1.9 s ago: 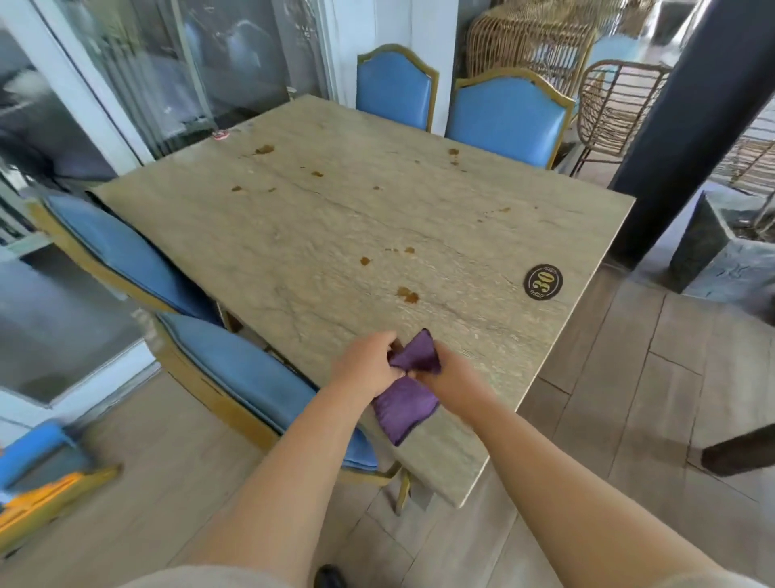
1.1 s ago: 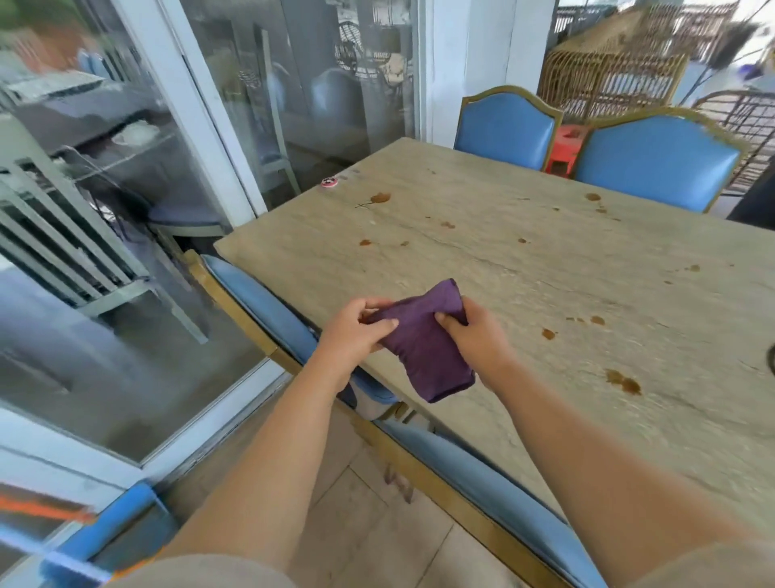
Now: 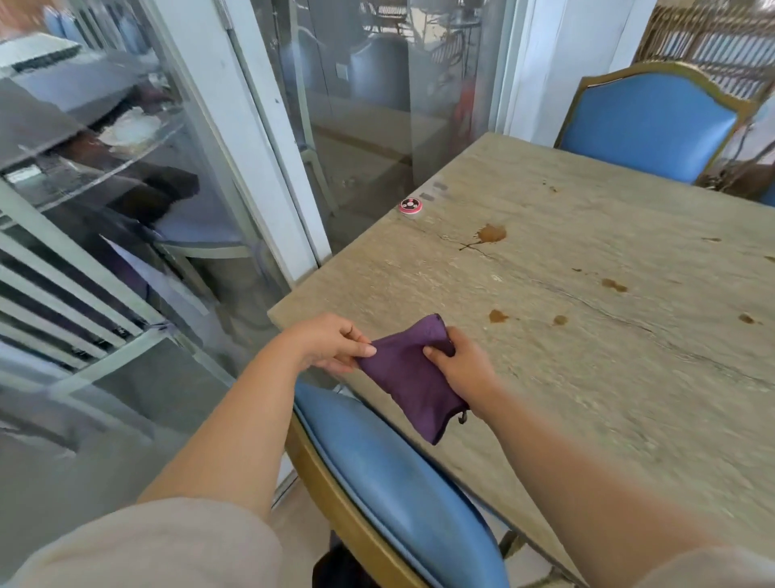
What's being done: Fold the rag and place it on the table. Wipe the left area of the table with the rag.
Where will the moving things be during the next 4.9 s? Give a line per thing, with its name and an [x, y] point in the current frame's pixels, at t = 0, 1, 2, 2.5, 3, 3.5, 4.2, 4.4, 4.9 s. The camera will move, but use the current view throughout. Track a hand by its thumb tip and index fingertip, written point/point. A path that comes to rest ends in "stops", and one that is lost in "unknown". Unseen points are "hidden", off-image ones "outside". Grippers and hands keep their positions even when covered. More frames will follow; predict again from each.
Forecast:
purple rag: [418, 376] [350, 318] [425, 243] [436, 278] [431, 298] [406, 349] [477, 361] [572, 327] [524, 406]
left hand: [375, 354]/[369, 349] [318, 283]/[326, 277] [360, 265]/[365, 245] [392, 260]/[401, 250] [402, 269]/[415, 252] [407, 270]/[420, 259] [458, 307]/[477, 295] [462, 310]/[476, 296] [510, 331]/[521, 326]
right hand: [426, 347]/[428, 339] [318, 325]/[333, 299] [406, 239]/[419, 227] [411, 282]/[420, 265] [403, 305]/[410, 281] [385, 360]/[387, 330] [451, 372]/[450, 339] [541, 318]/[568, 303] [497, 419]/[496, 379]

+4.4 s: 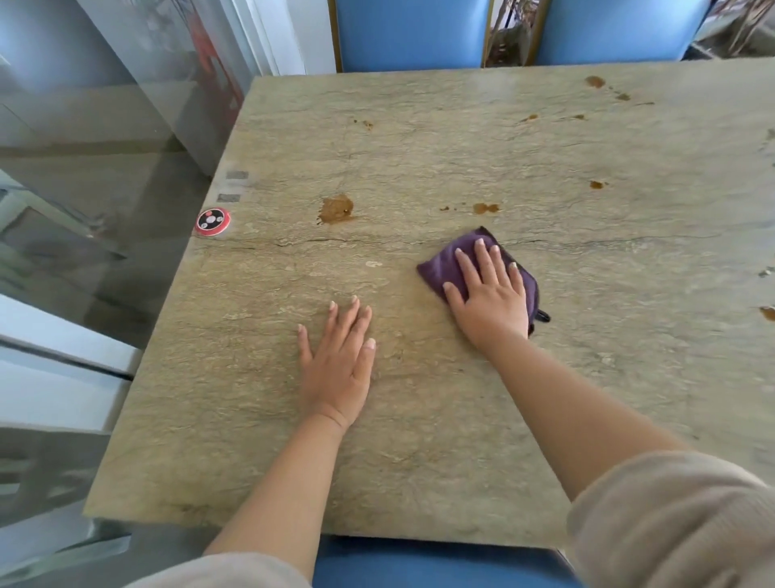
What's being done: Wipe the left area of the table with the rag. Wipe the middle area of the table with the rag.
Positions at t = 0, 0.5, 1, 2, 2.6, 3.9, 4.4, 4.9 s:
purple rag: [480, 279] [493, 406] [531, 459] [709, 381] [622, 283] [643, 399] [697, 410] [756, 369]
left hand: [364, 337]/[367, 303] [434, 334]/[434, 310] [476, 354]/[468, 317] [563, 369]/[553, 327] [549, 364]/[528, 320] [712, 409]/[667, 349] [766, 418]/[722, 357] outside
right hand: [447, 287]/[460, 253] [476, 440]/[448, 393] [506, 495]/[485, 436] [660, 368]/[691, 335] [584, 289]/[592, 253] [769, 398]/[738, 357] outside outside

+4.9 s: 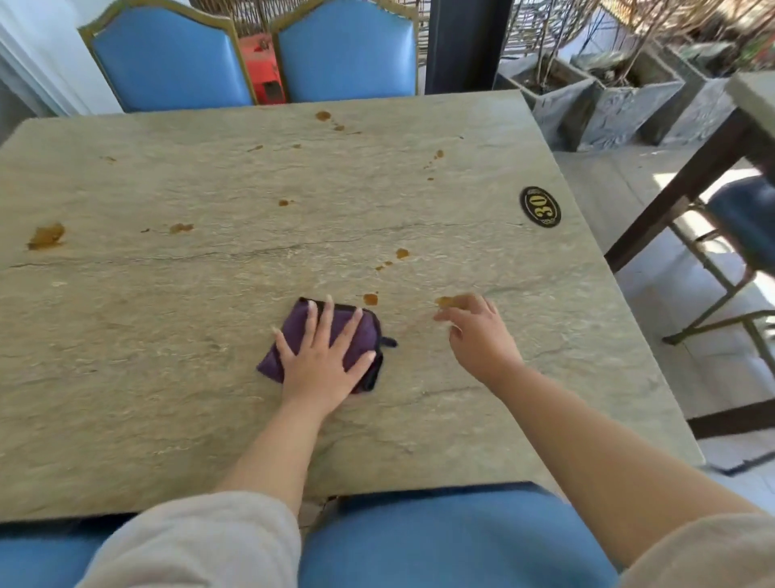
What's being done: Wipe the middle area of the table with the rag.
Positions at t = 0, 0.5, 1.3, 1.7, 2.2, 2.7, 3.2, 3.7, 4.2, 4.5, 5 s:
purple rag: [325, 344] [433, 387] [473, 352] [439, 370] [490, 325] [595, 338] [590, 272] [508, 225] [457, 240] [473, 213] [366, 225]
left hand: [371, 352]/[356, 310] [459, 420]/[471, 370] [390, 324]/[368, 314] [363, 316]/[367, 303] [437, 317]/[419, 307] [511, 331]/[487, 318] [527, 310]/[498, 294] [488, 286]/[462, 267] [452, 281]/[414, 275] [452, 277]/[412, 274] [420, 276]/[387, 290]
right hand: [459, 324]/[437, 314] [491, 323]/[476, 293] [484, 350]/[465, 318] [434, 393]/[401, 371] [485, 346]/[459, 314] [583, 362]/[558, 320] [581, 285]/[563, 255] [507, 238]/[483, 217] [464, 251]/[432, 242] [465, 232]/[444, 207] [369, 240]/[341, 240]

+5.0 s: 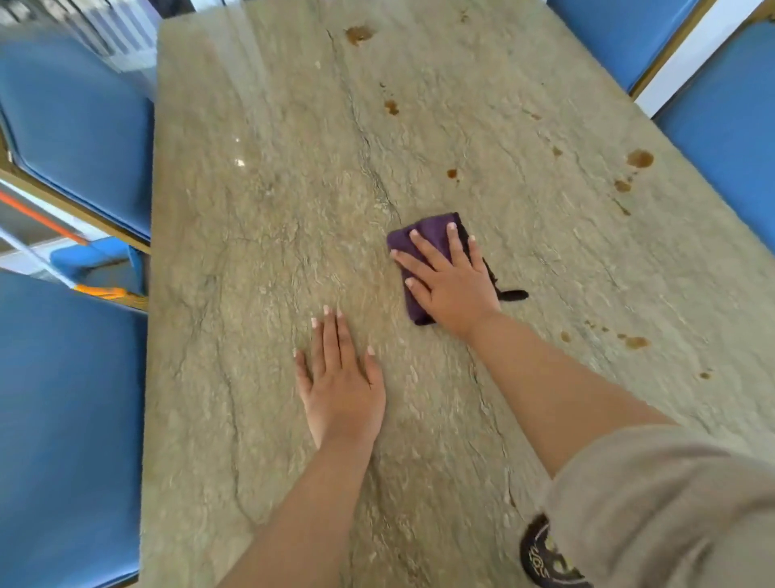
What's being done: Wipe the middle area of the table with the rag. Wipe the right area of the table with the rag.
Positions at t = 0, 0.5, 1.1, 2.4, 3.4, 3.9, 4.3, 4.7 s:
purple rag: [436, 268] [420, 344] [514, 429] [685, 524] outside outside outside outside
left hand: [360, 347]/[331, 312] [355, 341]/[334, 303] [447, 411]/[429, 365] outside/[727, 507] outside outside outside [675, 351]/[641, 317]
right hand: [413, 278]/[402, 246] [407, 375]/[380, 343] [495, 463]/[469, 414] outside/[756, 428] outside outside outside outside/[770, 416]

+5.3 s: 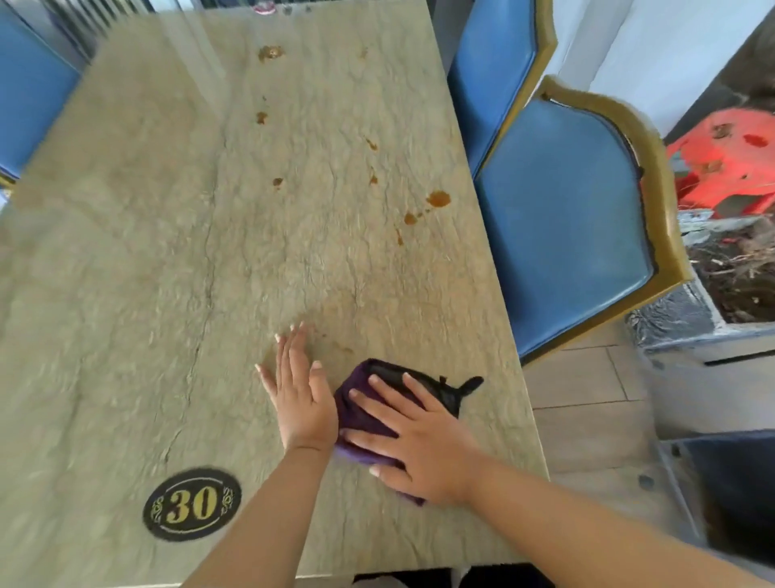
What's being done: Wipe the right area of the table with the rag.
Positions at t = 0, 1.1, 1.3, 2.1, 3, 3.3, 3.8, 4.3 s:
purple rag: [392, 421] [349, 224] [338, 316] [476, 437] [423, 214] [371, 224] [397, 237] [423, 195]
left hand: [310, 364]/[300, 327] [300, 327]/[271, 310] [295, 330]/[257, 316] [406, 371]/[379, 351] [378, 274]/[346, 264] [369, 265]/[334, 259] [372, 275]/[337, 261] [391, 210]/[356, 218]
right hand: [372, 462]/[345, 428] [325, 242]/[315, 215] [344, 350]/[307, 339] [513, 456]/[471, 458] [399, 240]/[384, 209] [379, 247]/[346, 237] [402, 267]/[366, 248] [451, 218]/[409, 219]

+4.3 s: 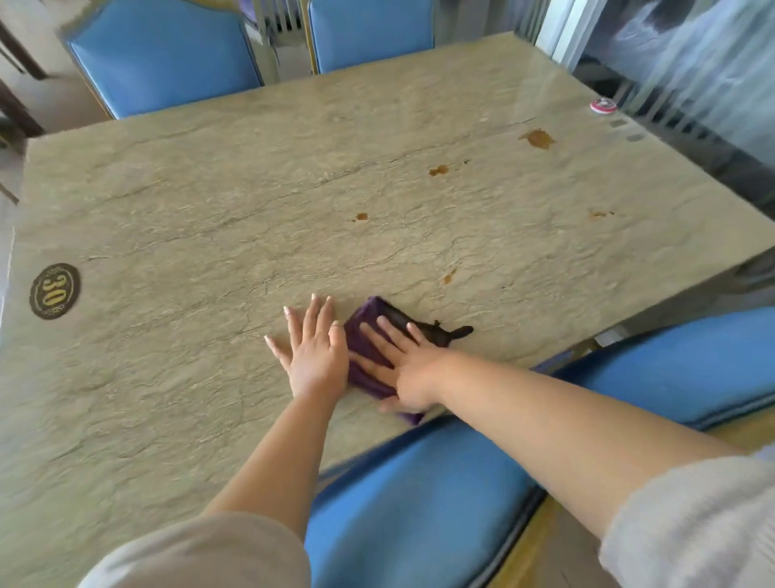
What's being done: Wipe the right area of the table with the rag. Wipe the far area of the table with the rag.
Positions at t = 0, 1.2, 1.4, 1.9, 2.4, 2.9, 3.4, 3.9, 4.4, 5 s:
purple rag: [392, 355] [381, 280] [336, 253] [399, 235] [467, 257] [435, 258] [456, 232] [452, 180] [442, 159] [434, 165]
left hand: [331, 325]/[328, 297] [342, 281]/[316, 259] [343, 280]/[305, 254] [353, 283]/[334, 257] [371, 288]/[351, 255] [475, 254]/[438, 230] [487, 238]/[469, 208] [473, 185]/[462, 159] [469, 156]/[444, 139] [456, 171]/[441, 147]
right hand: [378, 400]/[351, 351] [372, 307]/[350, 280] [331, 275]/[305, 258] [377, 252]/[371, 226] [439, 271]/[439, 240] [504, 230]/[493, 212] [509, 199]/[503, 187] [508, 198]/[509, 181] [534, 189]/[530, 172] [542, 198]/[534, 174]

